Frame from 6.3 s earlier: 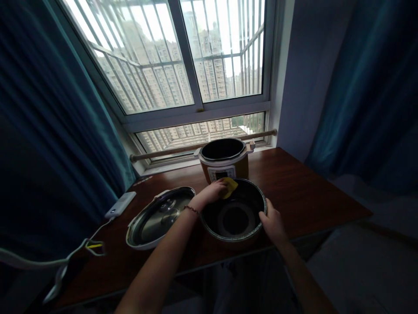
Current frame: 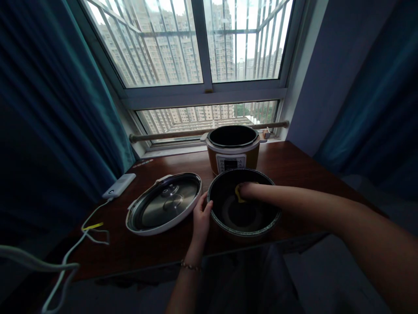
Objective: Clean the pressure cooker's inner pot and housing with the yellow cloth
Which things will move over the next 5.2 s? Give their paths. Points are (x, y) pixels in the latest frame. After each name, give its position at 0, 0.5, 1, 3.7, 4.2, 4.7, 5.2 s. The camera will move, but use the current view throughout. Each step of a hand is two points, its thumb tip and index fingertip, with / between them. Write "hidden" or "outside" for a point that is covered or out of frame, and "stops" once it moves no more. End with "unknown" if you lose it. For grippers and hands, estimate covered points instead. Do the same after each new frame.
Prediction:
yellow cloth: (240, 193) hidden hidden hidden hidden (231, 217) (237, 221)

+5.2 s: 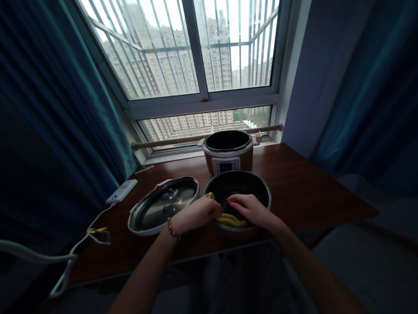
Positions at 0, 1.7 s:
gold inner pot with black interior: (238, 203) (248, 206)
yellow cloth: (228, 218) (284, 200)
left hand: (221, 214)/(222, 220) (235, 217)/(235, 230)
right hand: (234, 204)/(227, 203) (278, 202)/(274, 195)

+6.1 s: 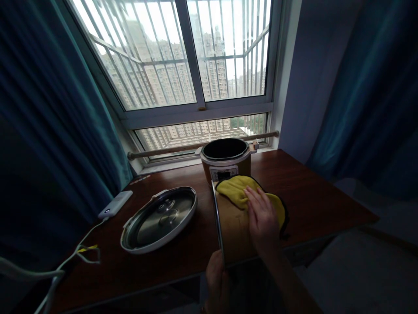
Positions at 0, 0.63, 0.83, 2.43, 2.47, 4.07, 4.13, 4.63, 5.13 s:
gold inner pot with black interior: (244, 222) (241, 221) (241, 221) (243, 226) (244, 226) hidden hidden hidden (232, 216)
yellow cloth: (251, 199) (251, 196) (254, 203) (256, 194) (256, 194) (254, 201) (258, 200) (293, 219) (253, 223)
left hand: (224, 271)/(230, 254) (222, 243)/(226, 239) (223, 244)/(226, 240) (224, 287)/(226, 268) (223, 282)/(226, 262) unknown
right hand: (250, 205)/(243, 191) (264, 214)/(259, 198) (258, 221)/(252, 203) (264, 207)/(257, 193) (264, 207)/(258, 193) (244, 199)/(238, 188) (252, 197)/(247, 187) (299, 225)/(290, 218) (261, 236)/(261, 225)

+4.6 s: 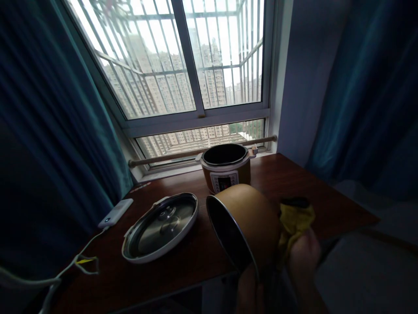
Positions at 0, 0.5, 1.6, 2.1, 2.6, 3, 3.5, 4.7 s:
gold inner pot with black interior: hidden (234, 220) (254, 213) (251, 211) (249, 211) (247, 210) (247, 208) (246, 212)
yellow cloth: (294, 222) (254, 226) (297, 200) (248, 214) (241, 212) (250, 202) (241, 200) (226, 211)
right hand: (300, 228)/(291, 221) (263, 239)/(263, 229) (308, 191)/(304, 184) (258, 219)/(258, 208) (275, 217)/(269, 210) (271, 227)/(264, 222) (268, 220)/(261, 217) (260, 194)/(254, 195)

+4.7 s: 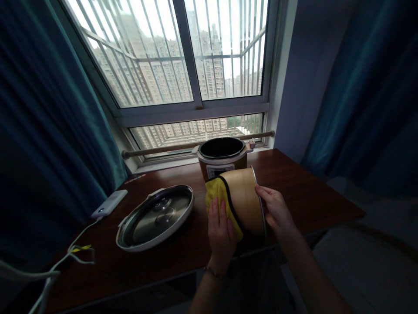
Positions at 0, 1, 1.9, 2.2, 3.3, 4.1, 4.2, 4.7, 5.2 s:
yellow cloth: (221, 203) (228, 208) (225, 222) (223, 220) (221, 217) (239, 216) (242, 216) (221, 216) (234, 210)
left hand: (228, 219)/(225, 201) (240, 227)/(239, 211) (240, 238)/(238, 227) (235, 235)/(227, 224) (235, 237)/(230, 222) (252, 237)/(255, 220) (257, 238)/(260, 221) (229, 234)/(223, 220) (249, 232)/(250, 216)
right hand: (256, 186)/(249, 187) (261, 213)/(252, 213) (263, 199)/(255, 202) (267, 194)/(255, 195) (262, 204)/(254, 208) (267, 220)/(261, 213) (269, 218)/(261, 211) (262, 198)/(257, 197) (269, 217)/(261, 213)

